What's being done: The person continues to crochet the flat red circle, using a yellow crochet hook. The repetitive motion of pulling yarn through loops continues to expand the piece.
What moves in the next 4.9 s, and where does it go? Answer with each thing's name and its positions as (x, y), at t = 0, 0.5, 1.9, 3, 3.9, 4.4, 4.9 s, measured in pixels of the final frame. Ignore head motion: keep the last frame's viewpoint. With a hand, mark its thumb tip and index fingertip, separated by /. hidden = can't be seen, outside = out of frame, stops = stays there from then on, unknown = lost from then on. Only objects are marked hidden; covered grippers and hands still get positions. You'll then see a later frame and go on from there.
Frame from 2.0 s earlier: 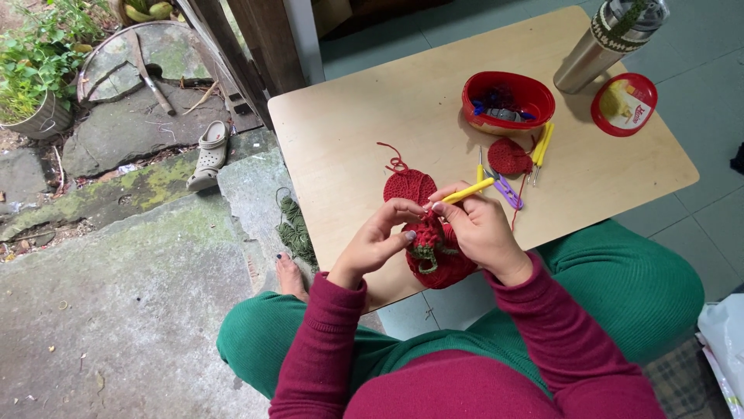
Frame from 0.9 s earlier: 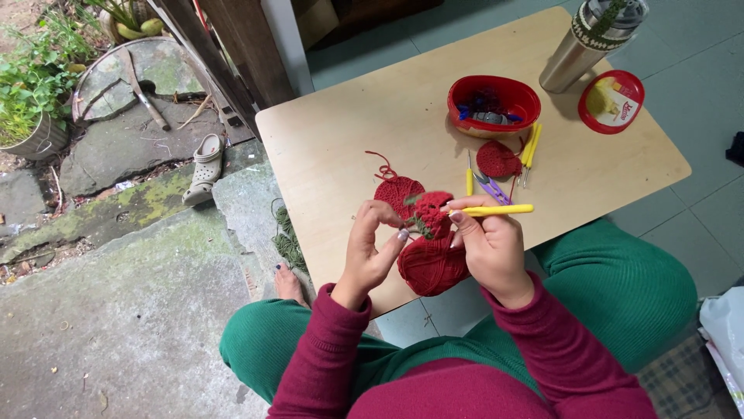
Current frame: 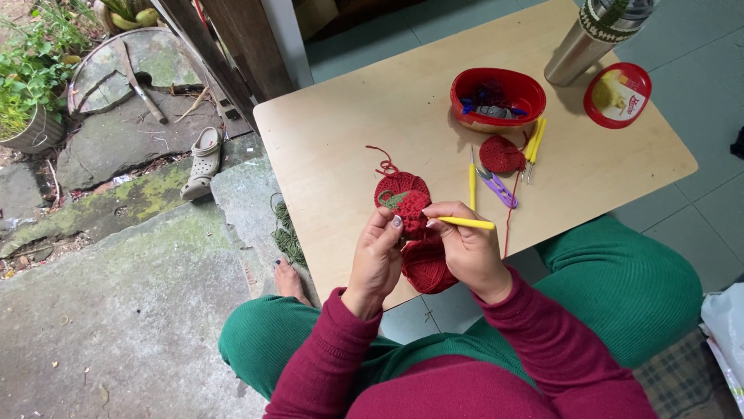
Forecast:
yellow crochet hook: (460, 221) (477, 212) (539, 208) (591, 127) (555, 144) (520, 167) (508, 172)
red crocheted strawberry with green top: (410, 213) (417, 206) (455, 207) (502, 135) (474, 198) (460, 191) (457, 198)
left hand: (402, 218)/(396, 213) (410, 234)/(401, 200) (413, 278)/(427, 263) (433, 137)/(442, 102) (462, 213)/(473, 165) (449, 195)/(438, 167) (446, 191)/(442, 182)
right hand: (428, 219)/(423, 214) (443, 206)/(438, 202) (496, 204)/(487, 196) (528, 126)/(525, 119) (508, 157)/(497, 149) (506, 166)/(494, 165) (495, 171)/(482, 170)

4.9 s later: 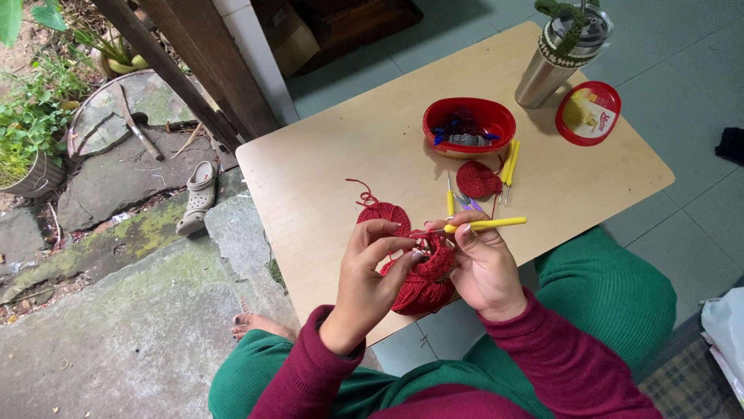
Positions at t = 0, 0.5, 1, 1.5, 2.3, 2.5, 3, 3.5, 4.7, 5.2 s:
red crocheted strawberry with green top: (429, 255) (423, 248) (426, 248) (429, 254) (422, 271) (440, 286) (437, 283) (443, 280) (433, 264) (429, 274)
left hand: (416, 251)/(411, 243) (392, 250)/(388, 244) (398, 359)/(400, 360) (405, 363)/(407, 357) (384, 268)/(393, 258) (393, 269)/(391, 256) (402, 274)/(407, 258) (419, 265)/(430, 256) (365, 241)/(380, 218) (403, 262)/(398, 247)
right hand: (465, 224)/(453, 223) (470, 223)/(459, 220) (467, 217)/(456, 213) (468, 225)/(458, 220) (461, 235)/(449, 233) (463, 242)/(453, 243) (469, 241)/(459, 243) (462, 245)/(454, 246) (467, 224)/(458, 224) (450, 235)/(441, 236)

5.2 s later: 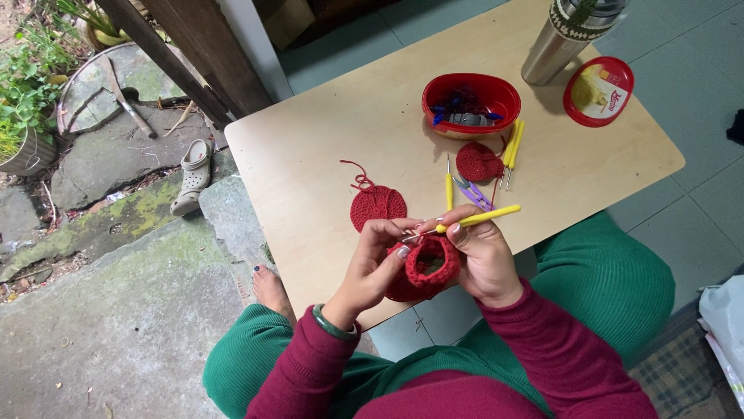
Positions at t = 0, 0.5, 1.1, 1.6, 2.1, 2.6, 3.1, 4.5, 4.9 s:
yellow crochet hook: (471, 220) (479, 221) (472, 231) (477, 230) (482, 243) (460, 283) (493, 249) (473, 246) (464, 280)
red crocheted strawberry with green top: (431, 262) (430, 256) (421, 256) (418, 269) (417, 270) (423, 261) (420, 269) stops
left hand: (405, 250)/(399, 234) (393, 245)/(414, 235) (415, 258)/(411, 217) (405, 253)/(412, 237) (404, 257)/(412, 236) (424, 254)/(420, 223) (412, 261)/(419, 242) (421, 263)/(417, 226) (423, 259)/(410, 221)
right hand: (453, 222)/(444, 223) (461, 223)/(452, 220) (455, 232)/(445, 231) (455, 237)/(448, 241) (447, 246)/(434, 250) (442, 265)/(429, 267) (454, 249)/(444, 252) (446, 248)/(439, 244) (431, 268)/(429, 267)

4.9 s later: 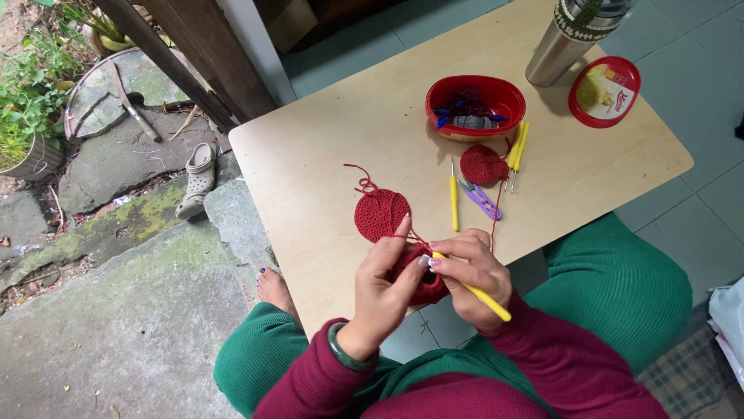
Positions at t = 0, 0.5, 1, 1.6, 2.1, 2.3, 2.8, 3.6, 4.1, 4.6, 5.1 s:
yellow crochet hook: (465, 282) (488, 259) (497, 266) (481, 251) (482, 271) (483, 283) (483, 253) (494, 273) (487, 250) (483, 282) (499, 246)
red crocheted strawberry with green top: (421, 271) (424, 278) (407, 295) (420, 292) (422, 279) (426, 277) (421, 279) (408, 297) (414, 302) (423, 279) (436, 297)
left hand: (424, 261)/(410, 222) (420, 269)/(409, 220) (404, 284)/(424, 241) (420, 281)/(429, 237) (425, 267)/(424, 259) (427, 270)/(422, 240) (412, 261)/(404, 223) (406, 274)/(409, 233) (417, 287)/(430, 252) (426, 268)/(425, 244) (423, 277)/(423, 227)
right hand: (432, 270)/(430, 268) (458, 261)/(456, 260) (463, 270)/(462, 277) (461, 258)/(459, 257) (451, 270)/(446, 266) (455, 270)/(450, 273) (463, 258)/(458, 249) (463, 269)/(458, 284) (472, 258)/(463, 265) (454, 268)/(441, 275) (485, 257)/(476, 259)

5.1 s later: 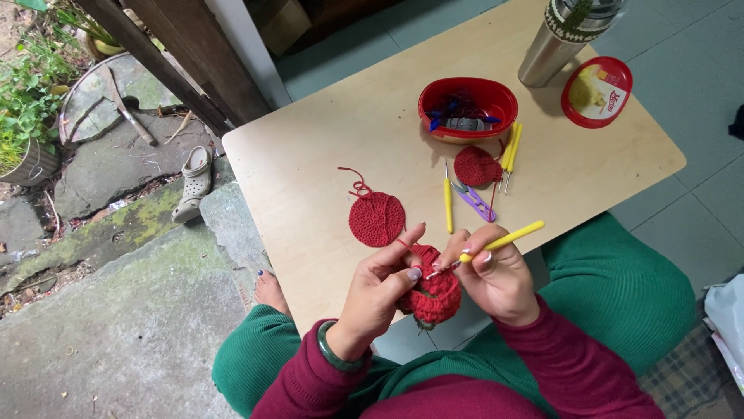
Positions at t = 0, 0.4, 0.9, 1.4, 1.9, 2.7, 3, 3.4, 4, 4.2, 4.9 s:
yellow crochet hook: (494, 244) (504, 269) (501, 289) (489, 258) (488, 276) (497, 258) (487, 251) (479, 291) (484, 238) (495, 246) (502, 285)
red crocheted strawberry with green top: (432, 296) (428, 285) (420, 293) (421, 283) (423, 289) (408, 289) (419, 286) (428, 279) (428, 298) (427, 299) (414, 291)
left hand: (419, 276)/(418, 226) (415, 276)/(409, 224) (414, 286)/(419, 232) (421, 278)/(416, 232) (423, 277)/(412, 230) (414, 282)/(408, 237) (425, 279)/(416, 232) (432, 273)/(433, 255) (422, 287)/(432, 246) (421, 285)/(428, 243) (423, 291)/(426, 238)
right hand: (481, 255)/(472, 257) (475, 272)/(457, 275) (461, 284)/(452, 290) (462, 263)/(457, 265) (456, 275)/(454, 276) (472, 263)/(464, 269) (465, 258)/(459, 260) (450, 267)/(446, 275) (472, 250)/(462, 255) (477, 259)/(465, 264) (466, 295)/(451, 286)

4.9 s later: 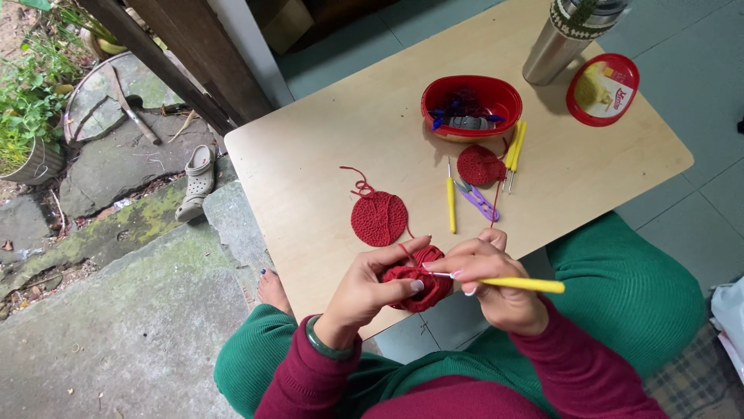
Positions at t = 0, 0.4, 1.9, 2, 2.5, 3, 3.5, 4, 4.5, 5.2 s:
yellow crochet hook: (505, 282) (498, 262) (505, 262) (505, 256) (506, 279) (507, 273) (499, 293) (503, 243) (504, 266) (508, 285)
red crocheted strawberry with green top: (415, 287) (431, 288) (411, 291) (412, 291) (415, 288) (411, 290) (407, 288) (414, 288) (440, 288) (448, 296)
left hand: (424, 288)/(428, 235) (436, 284)/(437, 239) (422, 282)/(419, 246) (424, 282)/(423, 247) (425, 280)/(422, 246) (422, 282)/(419, 245) (416, 279)/(417, 246) (428, 278)/(428, 244) (444, 280)/(440, 237) (444, 283)/(441, 240)
right hand: (468, 291)/(452, 283) (474, 266)/(460, 266) (475, 269)/(472, 271) (477, 265)/(468, 263) (471, 268)/(473, 283) (473, 271)/(469, 277) (468, 271)/(456, 289) (482, 245)/(470, 253) (477, 268)/(463, 265) (472, 284)/(465, 277)

